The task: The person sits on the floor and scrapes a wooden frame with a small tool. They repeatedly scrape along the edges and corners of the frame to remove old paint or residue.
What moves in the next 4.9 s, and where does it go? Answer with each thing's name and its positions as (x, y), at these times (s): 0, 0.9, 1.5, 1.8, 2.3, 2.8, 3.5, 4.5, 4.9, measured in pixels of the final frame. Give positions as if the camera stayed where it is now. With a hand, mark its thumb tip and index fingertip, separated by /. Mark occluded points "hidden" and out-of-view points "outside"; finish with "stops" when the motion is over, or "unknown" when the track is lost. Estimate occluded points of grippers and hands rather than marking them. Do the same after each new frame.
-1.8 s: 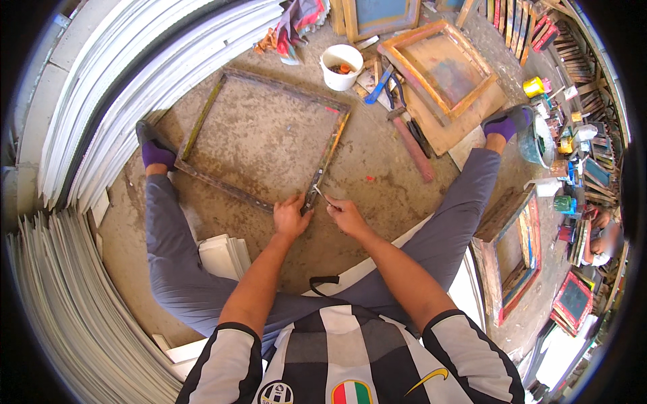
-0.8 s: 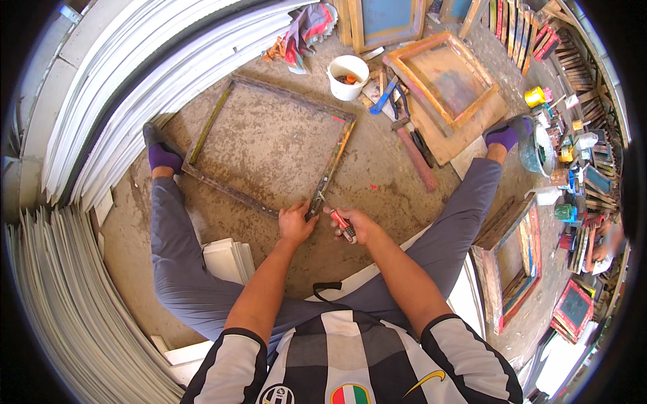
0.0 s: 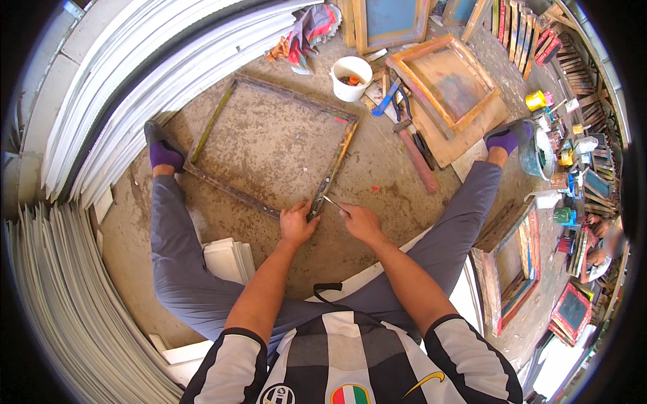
right hand: (343, 214)/(339, 205) (345, 211)/(340, 198) (343, 210)/(339, 193) (338, 208)/(338, 197) (343, 213)/(339, 193) (337, 211)/(336, 196) (338, 201)/(332, 194) (342, 215)/(339, 200) (339, 219)/(338, 199)

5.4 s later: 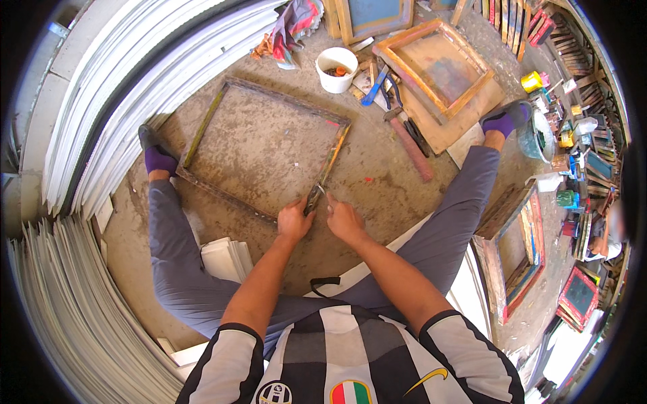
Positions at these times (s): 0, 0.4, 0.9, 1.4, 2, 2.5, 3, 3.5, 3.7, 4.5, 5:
red and black utility knife: (330, 201) (332, 198) (330, 201) (336, 197) (343, 188) (339, 196) (338, 196) (333, 199) (337, 195) (333, 200) (339, 196)
right hand: (331, 211)/(330, 193) (336, 210)/(333, 192) (331, 213)/(331, 194) (338, 208)/(333, 190) (341, 196)/(339, 183) (340, 205)/(335, 189) (340, 206)/(338, 187) (333, 210)/(334, 191) (341, 210)/(336, 188) (333, 210)/(334, 191) (340, 201)/(337, 186)

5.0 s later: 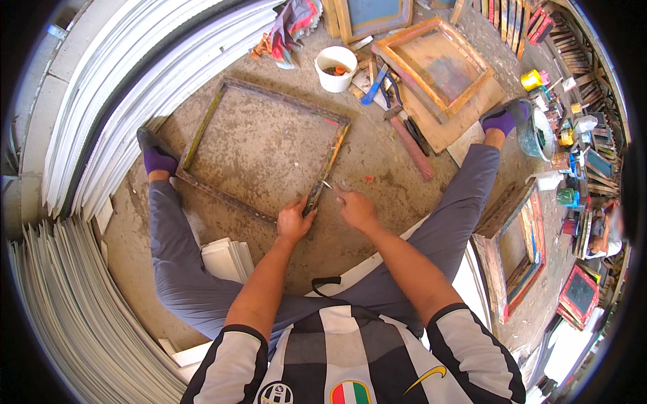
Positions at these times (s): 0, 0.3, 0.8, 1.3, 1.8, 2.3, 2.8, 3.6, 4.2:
red and black utility knife: (340, 195) (346, 182) (340, 192) (340, 200) (341, 188) (340, 186) (337, 189) (338, 190) (332, 209)
right hand: (341, 200)/(338, 184) (346, 185)/(342, 176) (342, 200)/(336, 186) (338, 198)/(330, 187) (344, 196)/(338, 183) (346, 195)/(339, 181) (339, 200)/(339, 188) (344, 203)/(339, 184) (328, 197)/(323, 195)

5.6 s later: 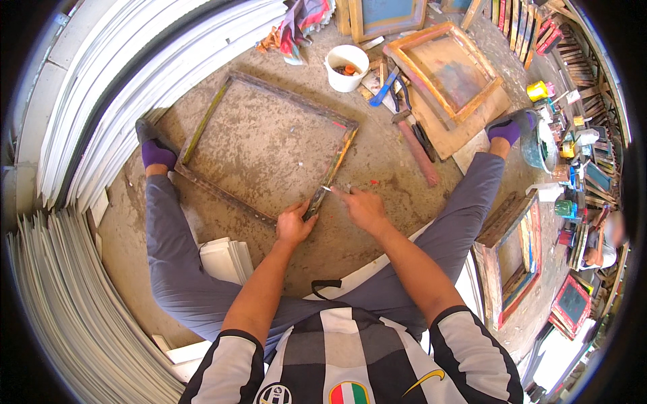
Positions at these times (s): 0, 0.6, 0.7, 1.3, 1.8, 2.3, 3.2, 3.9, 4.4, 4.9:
right hand: (349, 202)/(335, 188) (344, 206)/(338, 187) (344, 205)/(338, 187) (338, 209)/(336, 188) (341, 208)/(337, 185) (340, 207)/(336, 185) (336, 204)/(334, 185) (344, 207)/(339, 184) (339, 205)/(338, 185) (331, 206)/(336, 191)

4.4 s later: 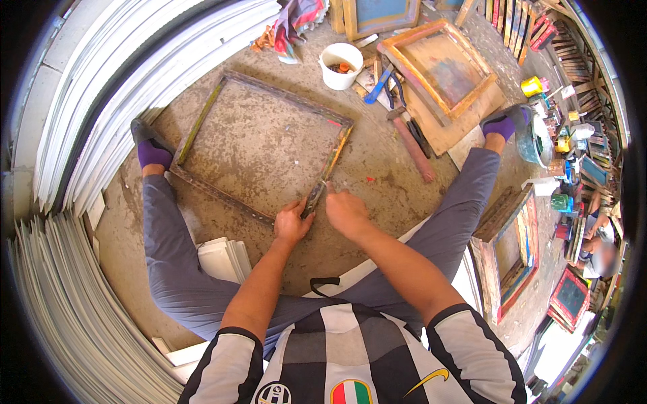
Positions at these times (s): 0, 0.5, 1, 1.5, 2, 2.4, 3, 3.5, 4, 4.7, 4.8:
red and black utility knife: (334, 193) (329, 195) (331, 193) (335, 194) (344, 200) (341, 200) (342, 205) (339, 193) stops
left hand: (313, 215)/(305, 197) (312, 216)/(306, 197) (311, 215)/(304, 198) (313, 214)/(304, 198) (312, 215)/(305, 198) (312, 214)/(304, 198) (313, 214)/(305, 197) (315, 214)/(304, 197) (322, 197)/(311, 180) stops

